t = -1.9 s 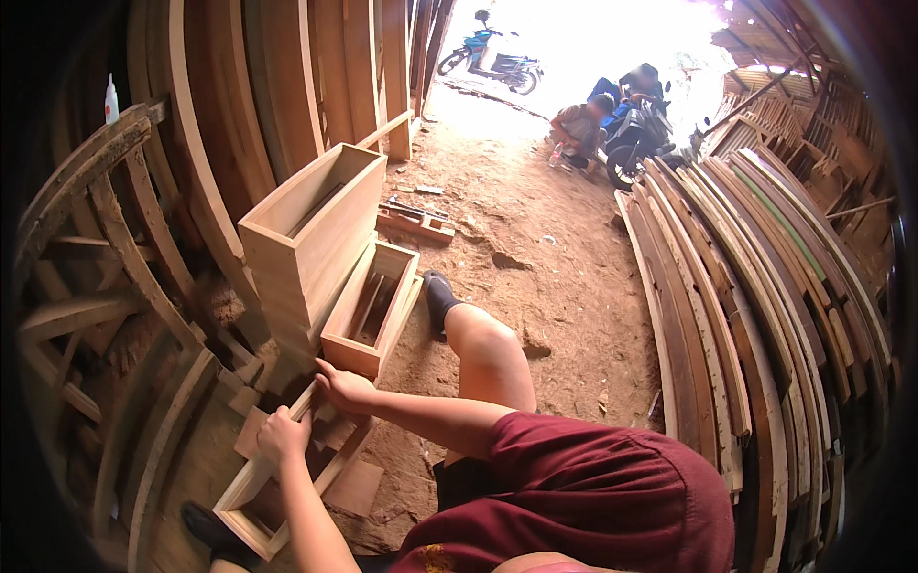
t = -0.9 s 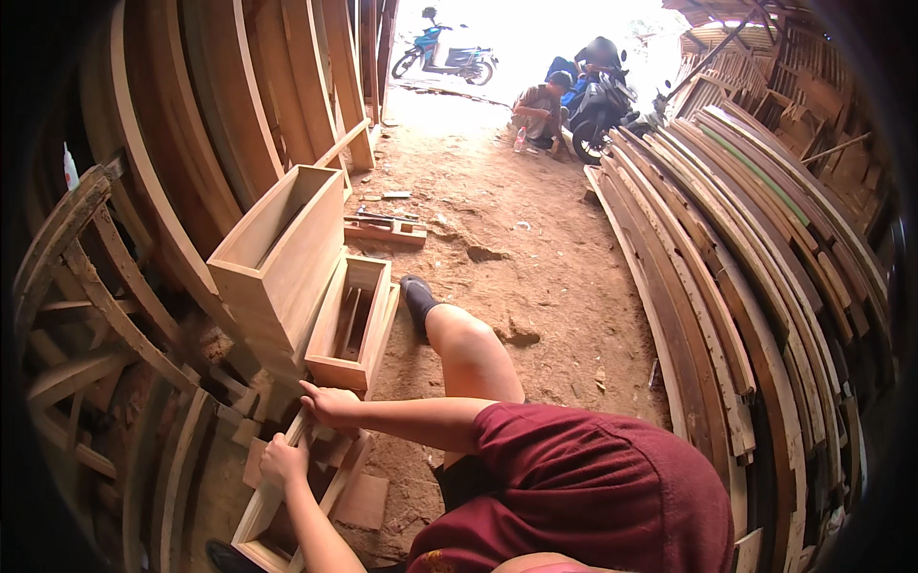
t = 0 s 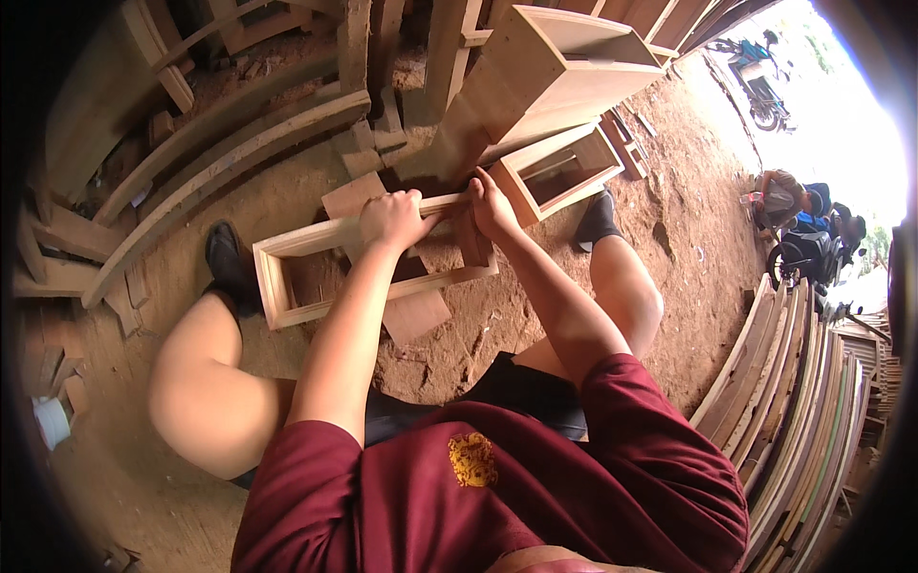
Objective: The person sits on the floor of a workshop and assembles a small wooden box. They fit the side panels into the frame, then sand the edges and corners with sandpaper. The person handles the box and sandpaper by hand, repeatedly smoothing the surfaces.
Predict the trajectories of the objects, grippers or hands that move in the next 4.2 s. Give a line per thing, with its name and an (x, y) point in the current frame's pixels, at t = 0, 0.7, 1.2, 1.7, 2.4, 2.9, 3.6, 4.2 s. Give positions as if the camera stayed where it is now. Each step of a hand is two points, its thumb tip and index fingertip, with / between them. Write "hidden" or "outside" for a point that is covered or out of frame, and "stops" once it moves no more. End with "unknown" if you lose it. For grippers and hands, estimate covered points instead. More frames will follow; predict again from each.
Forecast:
long open wooden box frame: (376, 261) (371, 263) (373, 262) (370, 263) (371, 258) (373, 261) (375, 241) (364, 250)
folded piece of sandpaper: (472, 193) (469, 199) (476, 207) (484, 243) (497, 254) (520, 234) (557, 236) (541, 231)
left hand: (442, 216)/(411, 208) (437, 216)/(408, 207) (442, 218)/(410, 209) (443, 219)/(408, 211) (448, 218)/(412, 209) (443, 251)/(408, 232) (403, 248)/(360, 240) (349, 189)/(334, 217)
right hand: (474, 180)/(479, 167) (468, 186)/(476, 168) (474, 196)/(479, 180) (482, 233)/(492, 211) (491, 241)/(498, 217) (503, 227)/(517, 199) (541, 234)/(558, 216) (529, 243)/(540, 223)

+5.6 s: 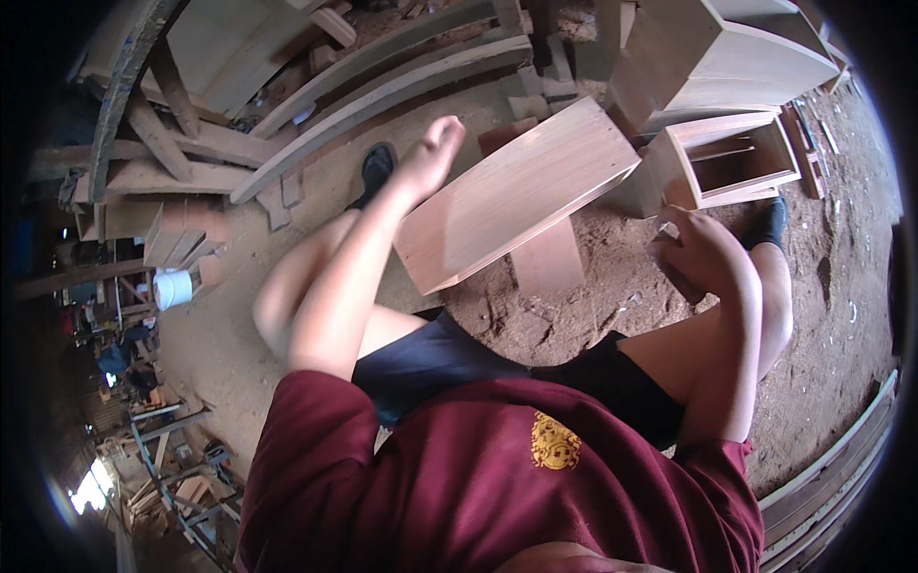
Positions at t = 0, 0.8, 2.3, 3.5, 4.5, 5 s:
folded piece of sandpaper: (674, 255) (677, 204) (646, 153) (681, 181) (655, 142) (623, 154)
left hand: (461, 124)/(451, 118) (512, 227)/(526, 151) (589, 144)/(555, 149) (592, 142)/(559, 151) (595, 143)/(565, 148) (573, 131)/(546, 139)
right hand: (662, 247)/(669, 226) (684, 189)/(676, 167) (650, 128)/(649, 113) (683, 182)/(678, 155) (649, 127)/(647, 111) (580, 171)/(640, 138)

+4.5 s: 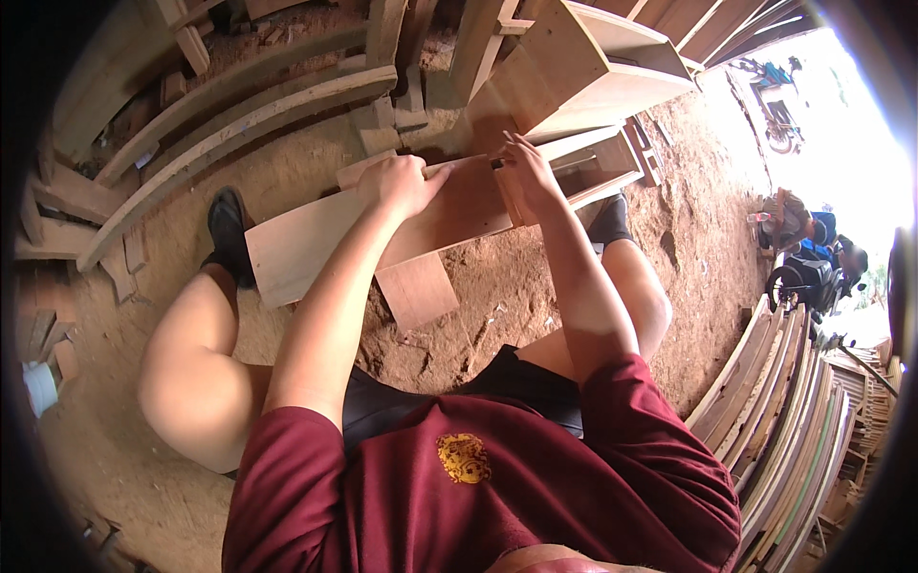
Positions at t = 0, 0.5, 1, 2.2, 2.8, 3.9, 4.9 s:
long open wooden box frame: (380, 226) (369, 233) (369, 233) (367, 237) (368, 234) (363, 237) (374, 224)
folded piece of sandpaper: (502, 163) (477, 179) (490, 201) (461, 155) (535, 221) (495, 216) (519, 228)
left hand: (451, 172)/(419, 180) (430, 163)/(399, 174) (433, 170)/(401, 181) (432, 169)/(400, 181) (435, 168)/(404, 184) (439, 171)/(406, 184) (426, 146)/(400, 181)
right hand: (498, 150)/(494, 136) (437, 201)/(491, 162) (483, 202)/(494, 187) (448, 150)/(463, 154) (528, 227)/(522, 207) (499, 232)/(504, 197) (527, 234)/(515, 221)

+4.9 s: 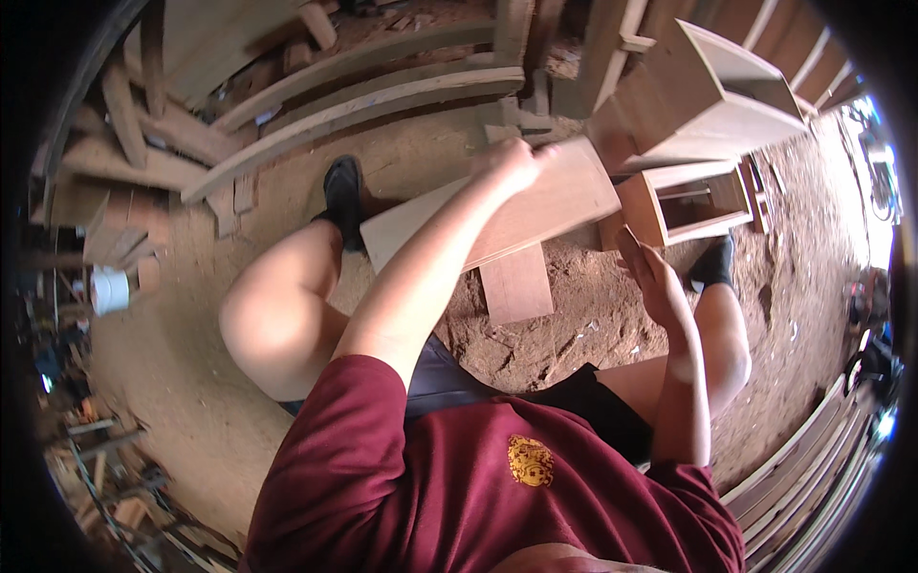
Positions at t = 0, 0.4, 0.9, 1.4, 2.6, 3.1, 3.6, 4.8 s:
long open wooden box frame: (492, 215) (461, 204) (465, 189) (477, 183) (482, 219) stops
folded piece of sandpaper: (630, 251) (654, 232) (661, 220) (650, 208) hidden (609, 185) hidden hidden
left hand: (553, 150)/(524, 179) (405, 123)/(412, 139) (381, 203)/(406, 208) (529, 133)/(496, 127) (555, 166)/(513, 179) stops
right hand: (636, 258)/(627, 242) (666, 239)/(655, 222) (665, 237)/(663, 212) (647, 233)/(648, 201) (558, 194)/(599, 155) (618, 180)/(616, 159) (558, 156)/(596, 137) (554, 167)/(592, 132)

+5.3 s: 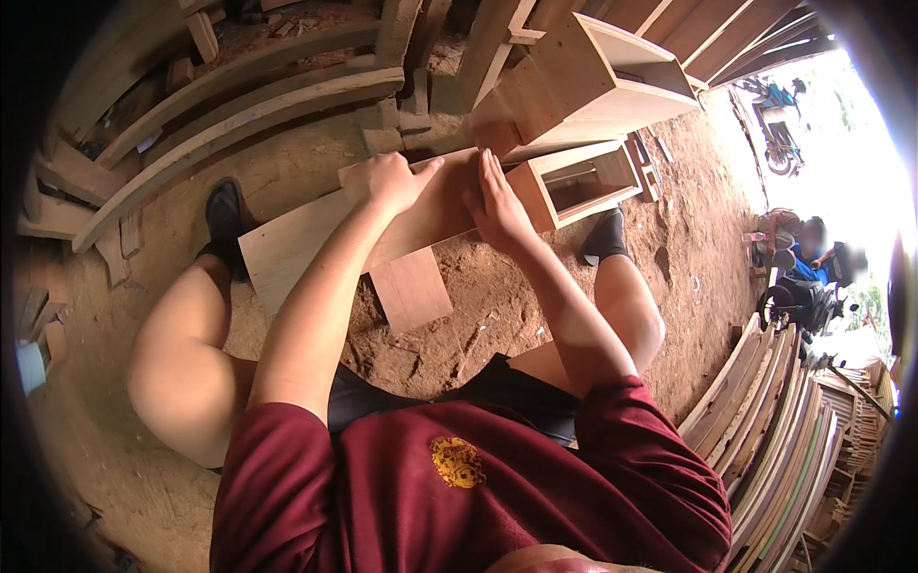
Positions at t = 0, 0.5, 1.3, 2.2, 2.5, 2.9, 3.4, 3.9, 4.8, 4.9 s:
long open wooden box frame: (367, 229) (372, 226) (381, 219) (377, 222) (383, 231) (364, 213) (379, 208) (381, 236) (389, 241) (384, 244)
folded piece of sandpaper: (478, 175) (500, 192) (537, 222) (569, 221) (586, 218) (584, 222) (583, 224) (573, 218) (506, 209) (500, 198)
left hand: (445, 165)/(405, 180) (447, 167)/(407, 180) (458, 195)/(423, 158) (373, 236)/(397, 191) (359, 215)/(386, 172) (356, 180)/(360, 147) (389, 252)/(350, 242) (373, 207)/(343, 216) (437, 214)/(392, 197) (439, 217)/(395, 201)
right hand: (474, 194)/(488, 156) (455, 173)/(483, 136) (539, 231)/(537, 202) (586, 243)/(574, 210) (596, 238)/(592, 202) (596, 239)/(591, 202) (594, 242)/(587, 206) (576, 232)/(572, 203) (477, 243)/(511, 200) (469, 234)/(509, 190)

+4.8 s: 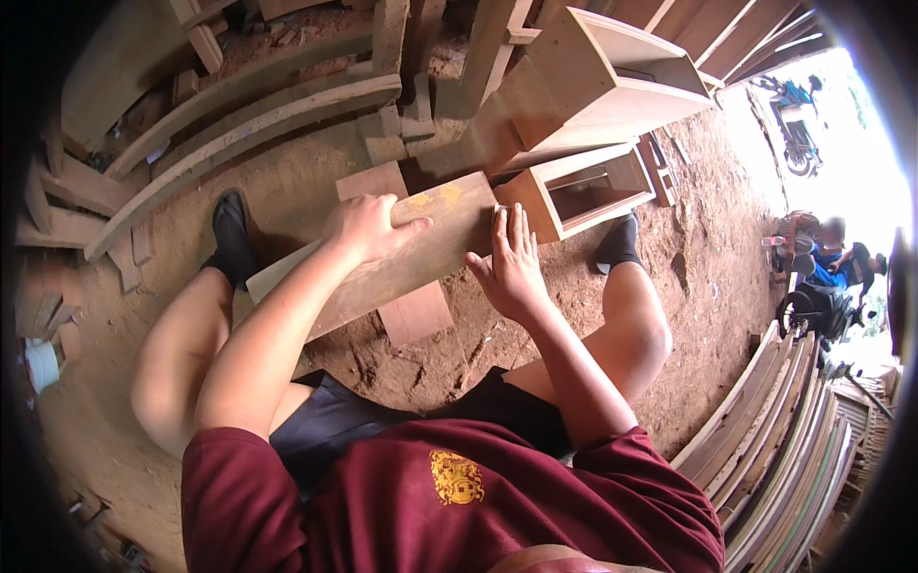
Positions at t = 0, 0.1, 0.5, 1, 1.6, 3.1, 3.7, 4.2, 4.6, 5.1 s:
long open wooden box frame: (380, 255) (374, 258) (375, 254) (376, 255) (374, 254) (377, 266) (367, 268) stops
folded piece of sandpaper: (499, 218) (492, 207) (489, 212) (484, 219) (479, 227) (485, 210) (483, 231) (488, 220) (469, 222) (462, 236)
left hand: (427, 226)/(383, 209) (428, 230)/(386, 213) (430, 224)/(387, 213) (430, 221)/(387, 212) (431, 220)/(390, 211) (442, 235)/(399, 225) (416, 219)/(369, 235) (417, 218)/(389, 207) (459, 203)/(455, 208) (457, 204)/(458, 215)
right hand: (469, 255)/(504, 207) (460, 246)/(502, 197) (433, 180)/(481, 140) (438, 215)/(497, 174) (435, 272)/(488, 212) (486, 213)/(494, 201) (478, 255)/(486, 219) (517, 214)/(501, 197) (494, 226)/(485, 210) (470, 247)/(475, 220)

